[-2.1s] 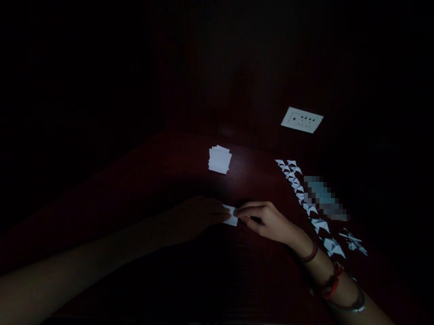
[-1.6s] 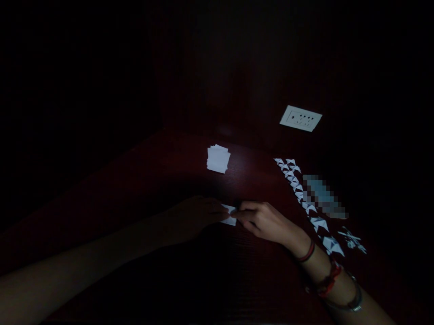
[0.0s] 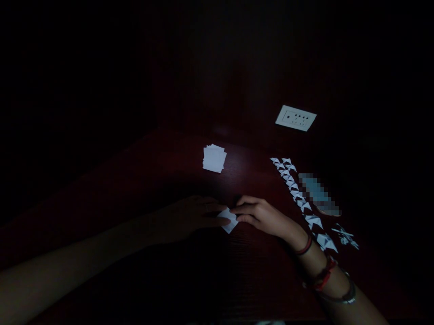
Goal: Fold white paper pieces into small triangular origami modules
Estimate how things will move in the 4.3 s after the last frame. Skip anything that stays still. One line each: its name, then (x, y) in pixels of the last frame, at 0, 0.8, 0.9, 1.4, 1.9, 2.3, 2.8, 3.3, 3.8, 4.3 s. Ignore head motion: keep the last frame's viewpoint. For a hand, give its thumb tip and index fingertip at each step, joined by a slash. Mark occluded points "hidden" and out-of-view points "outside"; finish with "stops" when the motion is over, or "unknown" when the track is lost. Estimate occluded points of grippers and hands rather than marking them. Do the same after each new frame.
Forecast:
left hand: (201, 221)/(228, 223) (203, 227)/(226, 227) (205, 227)/(229, 225) (209, 227)/(231, 225) (209, 224)/(232, 222) (209, 226)/(233, 223) (203, 220)/(230, 221) (197, 215)/(226, 220) stops
right hand: (239, 221)/(229, 215) (239, 211)/(237, 215) (237, 210)/(236, 214) (233, 208)/(233, 212) (231, 208)/(231, 210) (241, 218)/(234, 220) (244, 222)/(230, 221) (244, 223)/(227, 224) (248, 220)/(232, 218) (245, 223)/(229, 224)

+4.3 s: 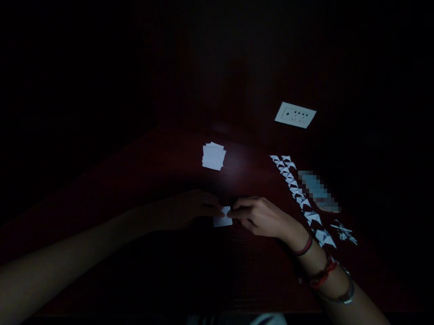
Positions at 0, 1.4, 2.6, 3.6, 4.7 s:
left hand: (195, 211)/(224, 216) (198, 216)/(222, 217) (199, 218)/(220, 221) (214, 235)/(221, 213) (205, 239)/(222, 225)
right hand: (243, 218)/(227, 220) (241, 220)/(227, 217) (239, 218)/(227, 216) (236, 219)/(229, 223) (236, 227)/(228, 229)

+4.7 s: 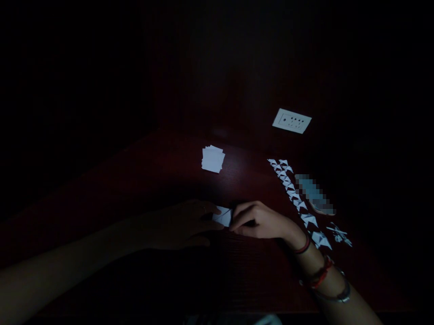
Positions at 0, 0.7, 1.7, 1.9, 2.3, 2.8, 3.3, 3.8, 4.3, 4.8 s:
left hand: (206, 242)/(223, 227) (208, 238)/(227, 225) (209, 238)/(229, 225) (210, 238)/(229, 225) (211, 237)/(229, 224) (211, 236)/(229, 224) (210, 236)/(228, 224) (211, 236)/(230, 224) (210, 235)/(227, 224) (215, 216)/(221, 210)
right hand: (238, 229)/(229, 231) (237, 218)/(232, 222) (239, 223)/(230, 231) (242, 220)/(230, 226) (242, 220)/(227, 220) (243, 221)/(231, 224) (242, 222)/(229, 222) (240, 222)/(225, 220) (242, 219)/(231, 218) (233, 226)/(225, 222)

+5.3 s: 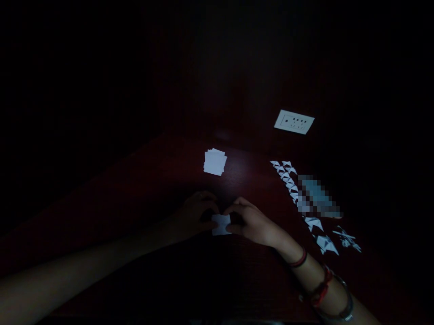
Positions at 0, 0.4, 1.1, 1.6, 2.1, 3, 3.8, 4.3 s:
left hand: (217, 224)/(218, 213) (219, 222)/(222, 214) (214, 229)/(220, 224) (210, 218)/(216, 220) (215, 232)/(218, 224) (212, 208)/(216, 215) (212, 228)/(219, 223) (210, 226)/(218, 222)
right hand: (229, 230)/(224, 215) (229, 232)/(224, 214) (232, 227)/(225, 230) (236, 228)/(228, 224) (233, 222)/(225, 221) (231, 220)/(226, 205) (229, 224)/(230, 220) (229, 222)/(229, 219)

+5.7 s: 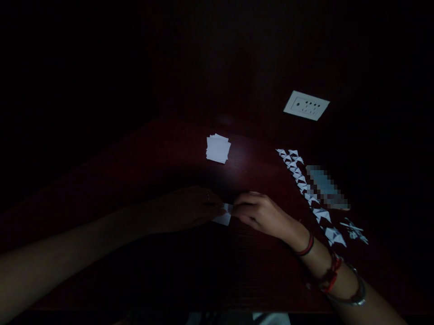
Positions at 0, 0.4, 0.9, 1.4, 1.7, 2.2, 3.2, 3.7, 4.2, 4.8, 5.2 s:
left hand: (213, 217)/(227, 215) (212, 218)/(226, 216) (209, 217)/(225, 215) (206, 214)/(225, 215) (204, 213)/(225, 216) (201, 212)/(228, 214) (202, 213)/(231, 213) (204, 212)/(234, 213) (206, 209)/(233, 213) (209, 206)/(230, 211) (210, 205)/(231, 211)
right hand: (238, 215)/(232, 218) (238, 216)/(232, 219) (241, 216)/(228, 216) (241, 218)/(230, 217) (247, 215)/(240, 215) (241, 212)/(232, 209) (236, 204)/(234, 208) (235, 203)/(234, 206) (237, 202)/(236, 206) (244, 212)/(231, 211) (241, 215)/(228, 211)

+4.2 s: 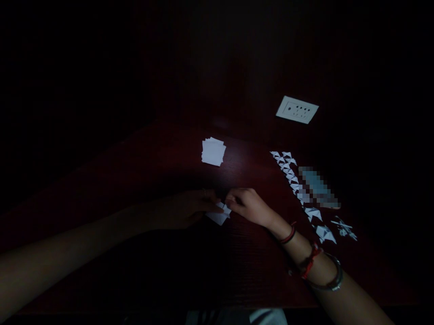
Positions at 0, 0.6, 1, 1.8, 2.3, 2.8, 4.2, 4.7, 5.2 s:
right hand: (230, 203)/(230, 207) (237, 212)/(225, 211) (234, 215)/(222, 212) (240, 212)/(222, 211) (239, 213)/(223, 212) (238, 212)/(222, 211) (238, 213)/(221, 212) (238, 212)/(224, 212) (240, 211)/(225, 210)

